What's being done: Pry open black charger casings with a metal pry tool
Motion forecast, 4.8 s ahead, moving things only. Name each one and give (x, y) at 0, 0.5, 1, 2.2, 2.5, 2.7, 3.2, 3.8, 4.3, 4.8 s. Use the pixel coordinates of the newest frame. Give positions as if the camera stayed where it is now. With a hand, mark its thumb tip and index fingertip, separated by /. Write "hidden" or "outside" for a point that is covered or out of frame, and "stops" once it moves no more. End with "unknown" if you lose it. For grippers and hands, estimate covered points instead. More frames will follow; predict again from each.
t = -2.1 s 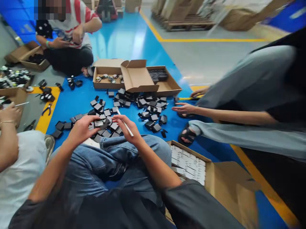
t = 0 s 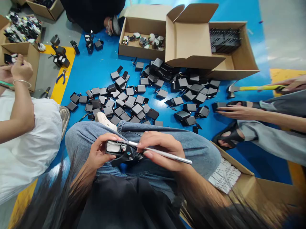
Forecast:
metal pry tool: (158, 152) (165, 157) (159, 157) (159, 164) (160, 166) (159, 166) (165, 161) (172, 156) (167, 161) (156, 158)
black charger casing: (115, 148) (120, 150) (120, 151) (122, 153) (122, 154) (122, 154) (120, 148) stops
left hand: (116, 157)/(116, 140) (119, 160)/(121, 142) (120, 160)/(122, 143) (123, 164)/(125, 146) (124, 164)/(126, 147) (123, 163)/(126, 146) (123, 154)/(126, 142) (122, 156)/(122, 142) (123, 155)/(126, 142) (125, 155)/(128, 143)
right hand: (144, 153)/(137, 149) (147, 157)/(138, 154) (140, 154)/(136, 155) (135, 155)/(138, 160) (136, 157)/(140, 162) (136, 156)/(141, 162) unknown

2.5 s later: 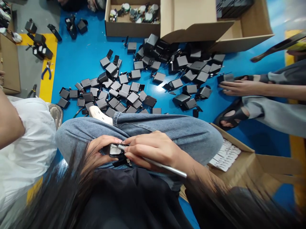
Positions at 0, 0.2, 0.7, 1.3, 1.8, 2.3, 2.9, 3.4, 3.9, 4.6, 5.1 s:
metal pry tool: (153, 162) (152, 161) (158, 157) (165, 151) (161, 156) (150, 152) hidden hidden (177, 135) (149, 159) (148, 166)
black charger casing: (115, 151) (116, 150) (113, 144) (111, 146) (113, 147) (114, 146) (114, 145) (115, 144) (111, 140) stops
left hand: (118, 160)/(118, 142) (118, 159)/(119, 142) (117, 149)/(118, 138) (115, 152)/(113, 139) (117, 151)/(117, 138) (119, 150)/(120, 139) (119, 149)/(119, 137) (119, 151)/(119, 137) (116, 147)/(112, 133) (117, 148)/(109, 137) (117, 147)/(109, 137)

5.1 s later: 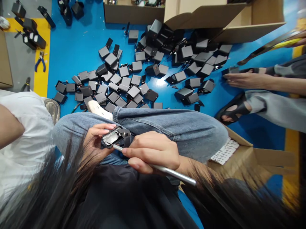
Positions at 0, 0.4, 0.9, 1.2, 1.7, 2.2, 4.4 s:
metal pry tool: (154, 166) (150, 173) (152, 162) (155, 154) (158, 155) (161, 146) (157, 142)
left hand: (118, 144)/(109, 133) (121, 145)/(110, 133) (119, 147)/(110, 133) (119, 146)/(113, 133) (119, 144)/(112, 133) (120, 145)/(113, 132) (119, 142)/(114, 125)
right hand: (129, 162)/(124, 157) (122, 165)/(121, 159) (124, 152)/(128, 157) (127, 144)/(133, 155) (130, 147)/(133, 155) (137, 141)/(134, 146) (131, 141)/(139, 143)

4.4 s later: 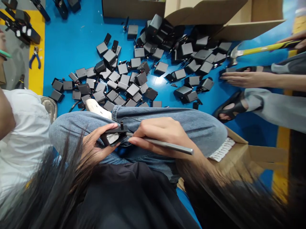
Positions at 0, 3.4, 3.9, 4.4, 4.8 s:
metal pry tool: (159, 142) (172, 124) (199, 106) (179, 103) (171, 96)
black charger casing: (111, 137) (107, 132) (69, 60) (63, 55) (63, 55)
black charger casing: (102, 48) (102, 48) (102, 48) (102, 48) (95, 47)
left hand: (119, 141)/(113, 124) (113, 136)/(107, 123) (74, 65)/(65, 42) (93, 49)/(87, 34) (99, 51)/(94, 45)
right hand: (131, 141)/(140, 143) (156, 115)/(145, 125) (173, 93)/(165, 107) (158, 92)/(152, 100) (158, 87)/(148, 87)

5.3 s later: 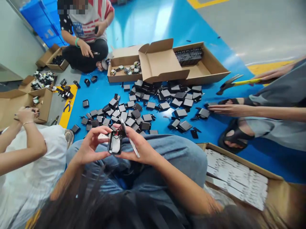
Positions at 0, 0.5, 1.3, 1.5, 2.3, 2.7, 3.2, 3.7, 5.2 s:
metal pry tool: (130, 138) (124, 144) (141, 145) (146, 147) (143, 146) (141, 148) (140, 151) (141, 151) (144, 152)
black charger casing: (115, 142) (110, 145) (108, 140) (109, 140) (110, 144) (109, 145) (108, 145) (109, 146) (117, 147)
left hand: (109, 151)/(104, 133) (101, 140)/(97, 129) (114, 144)/(107, 131) (113, 144)/(107, 132) (115, 147)/(113, 136) (113, 148)/(113, 138) (113, 148)/(112, 138) (113, 150)/(114, 140) (121, 152)/(119, 137)
right hand: (116, 153)/(116, 126) (112, 152)/(111, 134) (134, 140)/(123, 133) (131, 141)/(128, 138) (125, 145)/(127, 146) (124, 147)/(125, 148) (122, 147)/(123, 148) (123, 147)/(124, 147) (123, 150)/(122, 151)

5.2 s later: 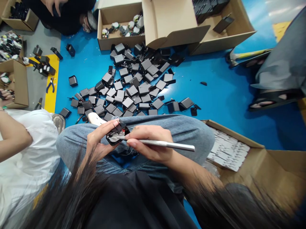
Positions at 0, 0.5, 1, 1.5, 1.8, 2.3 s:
metal pry tool: (156, 142) (149, 142) (142, 148) (131, 155) (146, 152) (167, 125)
black charger casing: (116, 135) (115, 131) (114, 128) (113, 126) (106, 121) (86, 119)
left hand: (121, 139)/(118, 123) (119, 136)/(116, 120) (115, 133)/(113, 118) (112, 131)/(113, 116) (111, 126)/(105, 113) (90, 120)/(81, 110)
right hand: (127, 141)/(125, 142) (121, 139)/(121, 140) (119, 137)/(118, 139) (112, 140)/(114, 141) (125, 141)/(123, 140) (142, 118)/(139, 119)

